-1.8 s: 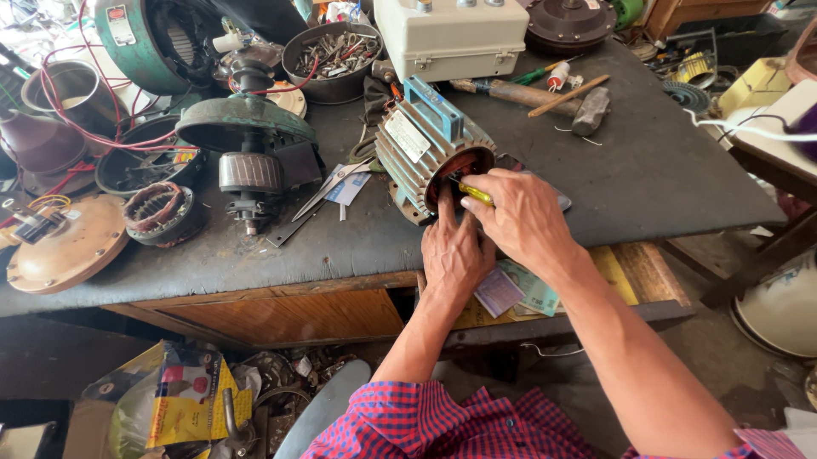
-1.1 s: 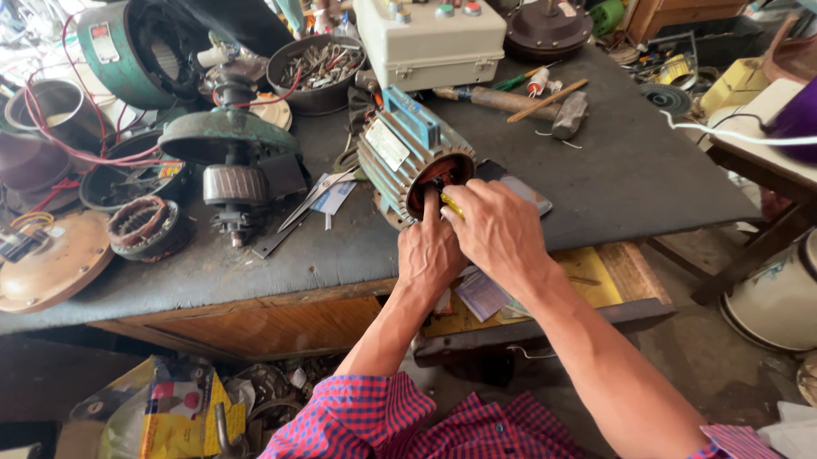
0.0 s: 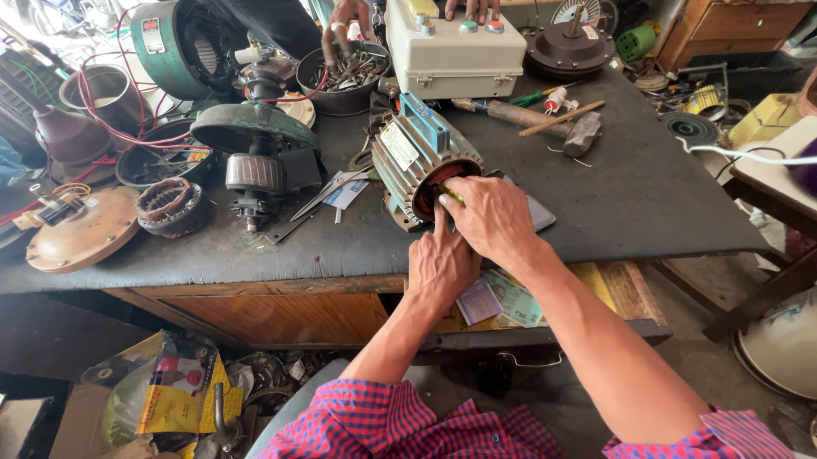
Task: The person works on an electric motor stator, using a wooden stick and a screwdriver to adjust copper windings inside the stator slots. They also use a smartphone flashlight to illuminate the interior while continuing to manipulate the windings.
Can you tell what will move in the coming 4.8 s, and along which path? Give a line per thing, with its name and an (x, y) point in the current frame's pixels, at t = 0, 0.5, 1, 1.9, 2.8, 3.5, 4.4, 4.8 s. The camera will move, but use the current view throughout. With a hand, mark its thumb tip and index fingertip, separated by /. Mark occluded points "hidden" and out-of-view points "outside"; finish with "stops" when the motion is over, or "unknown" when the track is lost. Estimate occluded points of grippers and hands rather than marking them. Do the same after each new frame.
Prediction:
left hand: (472, 246)/(460, 208) (472, 242)/(461, 207) (463, 244)/(454, 229) (463, 243)/(457, 221) (458, 241)/(451, 223) (453, 240)/(447, 234) stops
right hand: (444, 194)/(447, 190) (445, 200)/(460, 201) (452, 202)/(454, 189) (451, 213)/(454, 193) (463, 215)/(461, 200) (455, 210)/(452, 191) stops

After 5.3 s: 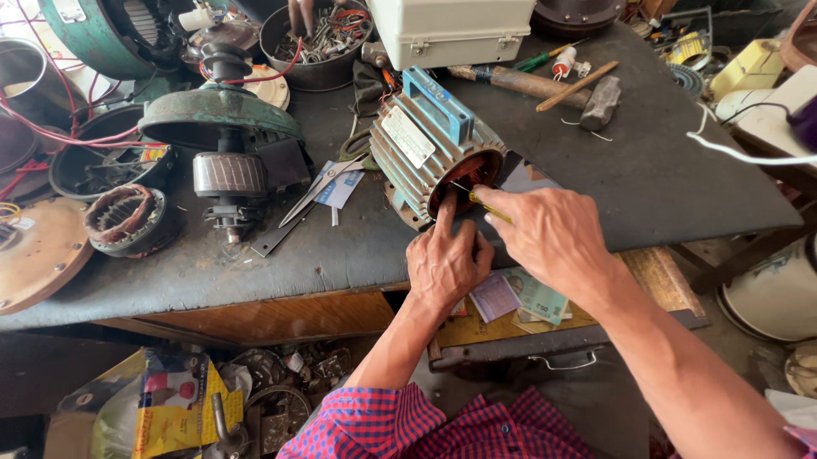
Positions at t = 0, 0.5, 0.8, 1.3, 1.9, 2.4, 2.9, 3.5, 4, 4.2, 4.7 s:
left hand: (476, 238)/(465, 236) (475, 235)/(465, 231) (478, 236)/(467, 231) (478, 237)/(467, 219) (476, 237)/(468, 232) (475, 239)/(467, 226) (476, 233)/(468, 224) (476, 236)/(468, 221) (476, 241)/(467, 220) (474, 242)/(466, 222) (476, 241)/(467, 215)
right hand: (488, 216)/(479, 187) (498, 210)/(483, 189) (491, 200)/(486, 191) (472, 207)/(472, 186) (473, 200)/(475, 187) (465, 195)/(479, 192) (475, 204)/(472, 187) (474, 204)/(470, 188) (467, 205)/(468, 190) (471, 211)/(472, 192) (472, 217)/(470, 194)

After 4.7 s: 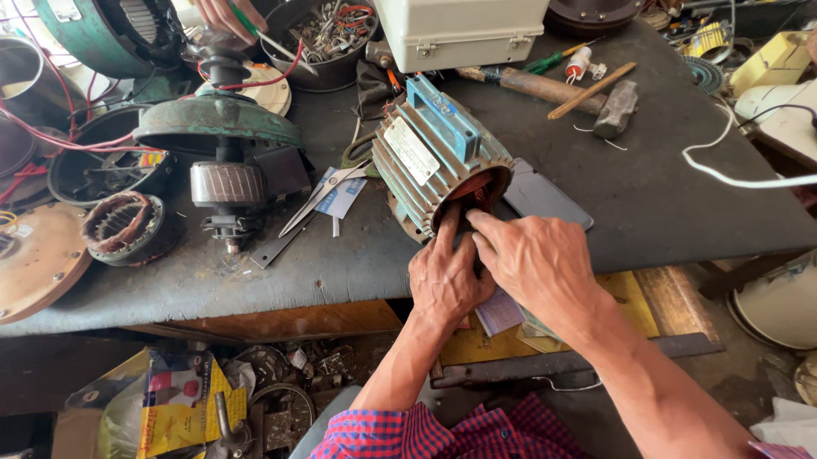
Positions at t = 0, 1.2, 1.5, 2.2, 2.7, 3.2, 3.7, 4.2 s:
yellow-handled screwdriver: hidden (487, 221) (475, 209) (569, 217) (566, 163) stops
left hand: (481, 258)/(471, 230) (485, 256)/(474, 246) stops
right hand: (476, 237)/(475, 212) (481, 226)/(479, 208) (484, 216)/(481, 203) (565, 229)/(555, 205) (490, 221)/(489, 205) (477, 212)/(482, 217) (476, 214)/(474, 208) (479, 220)/(470, 207)

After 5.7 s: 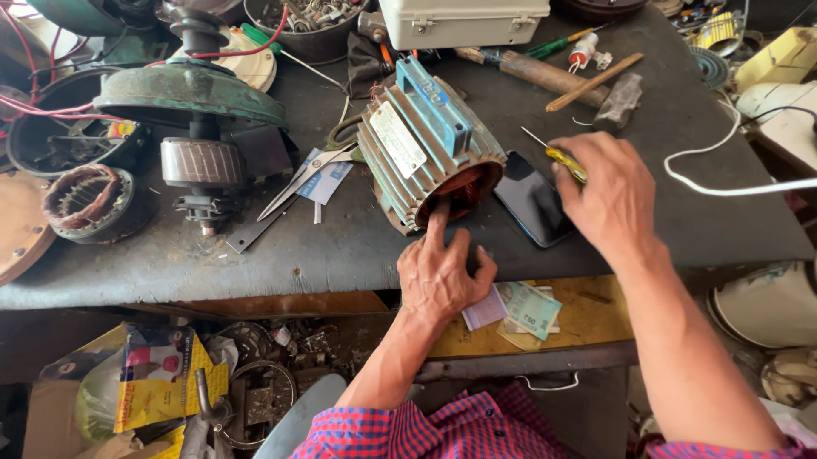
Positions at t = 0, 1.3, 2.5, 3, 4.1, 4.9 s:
left hand: (475, 250)/(460, 246) (474, 258)/(461, 229) (469, 254)/(461, 242) (468, 253)/(461, 238) (467, 254)/(462, 239) (467, 262)/(462, 247)
right hand: (555, 171)/(554, 147) (472, 225)/(467, 205) (475, 219)/(469, 206) (475, 220)/(471, 205) (477, 227)/(470, 205) (472, 230)/(463, 205)

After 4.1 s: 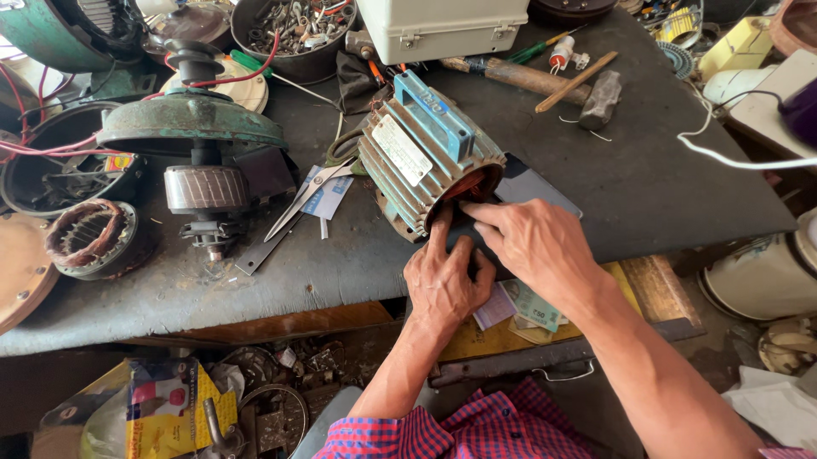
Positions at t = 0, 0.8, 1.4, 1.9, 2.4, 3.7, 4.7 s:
blue finned motor stator housing: (428, 152) (431, 152) (441, 161) stops
yellow-handled screwdriver: hidden hidden hidden hidden hidden (482, 238) (470, 222)
left hand: (474, 255)/(467, 241) (474, 262)/(468, 248) (477, 143)/(464, 74) (480, 143)/(471, 84) (481, 145)/(471, 86) (479, 144)/(471, 83) (481, 149)/(476, 96)
right hand: (482, 227)/(473, 207) (477, 231)/(466, 208) (475, 223)/(460, 208) (475, 229)/(458, 203) (466, 226)/(455, 208) (475, 247)/(489, 222) (465, 231)/(489, 239)

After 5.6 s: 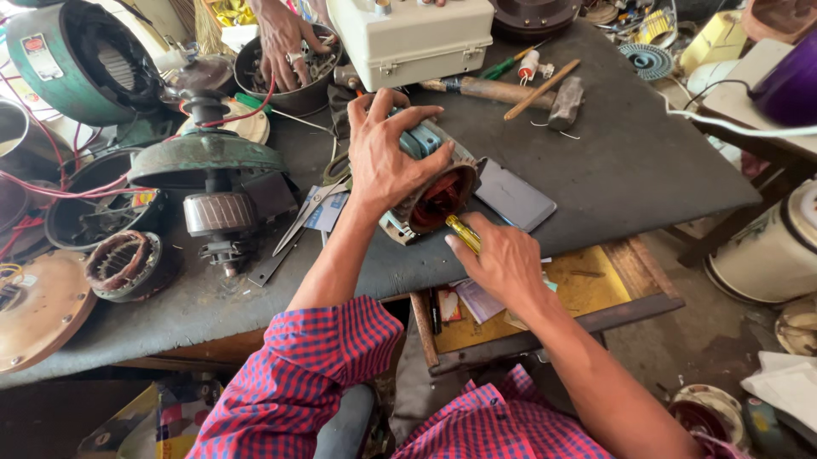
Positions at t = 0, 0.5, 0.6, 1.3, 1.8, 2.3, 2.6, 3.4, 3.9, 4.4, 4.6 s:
yellow-handled screwdriver: (461, 231) (453, 225) (449, 224) (464, 232) (499, 207) stops
blue smartphone: (514, 195) (514, 195) (514, 195) (514, 195) (511, 185) (548, 204) (579, 220) (563, 212) (568, 217) stops
left hand: (445, 149)/(437, 109) (447, 146)/(434, 108) (450, 148)/(436, 108) (447, 166)/(433, 107) (481, 158)/(446, 87) (480, 153)/(443, 90) (479, 156)/(443, 95) (478, 151)/(443, 97) (472, 153)/(441, 95) (479, 128)/(453, 91) (473, 123)/(448, 82)
right hand: (452, 239)/(466, 221) (445, 243)/(445, 197) (443, 239)/(445, 200) (463, 262)/(458, 198) (515, 211)/(522, 167) (553, 234)/(569, 186) (601, 228)/(604, 211) (563, 243)/(577, 210) (569, 244)/(580, 212) stops

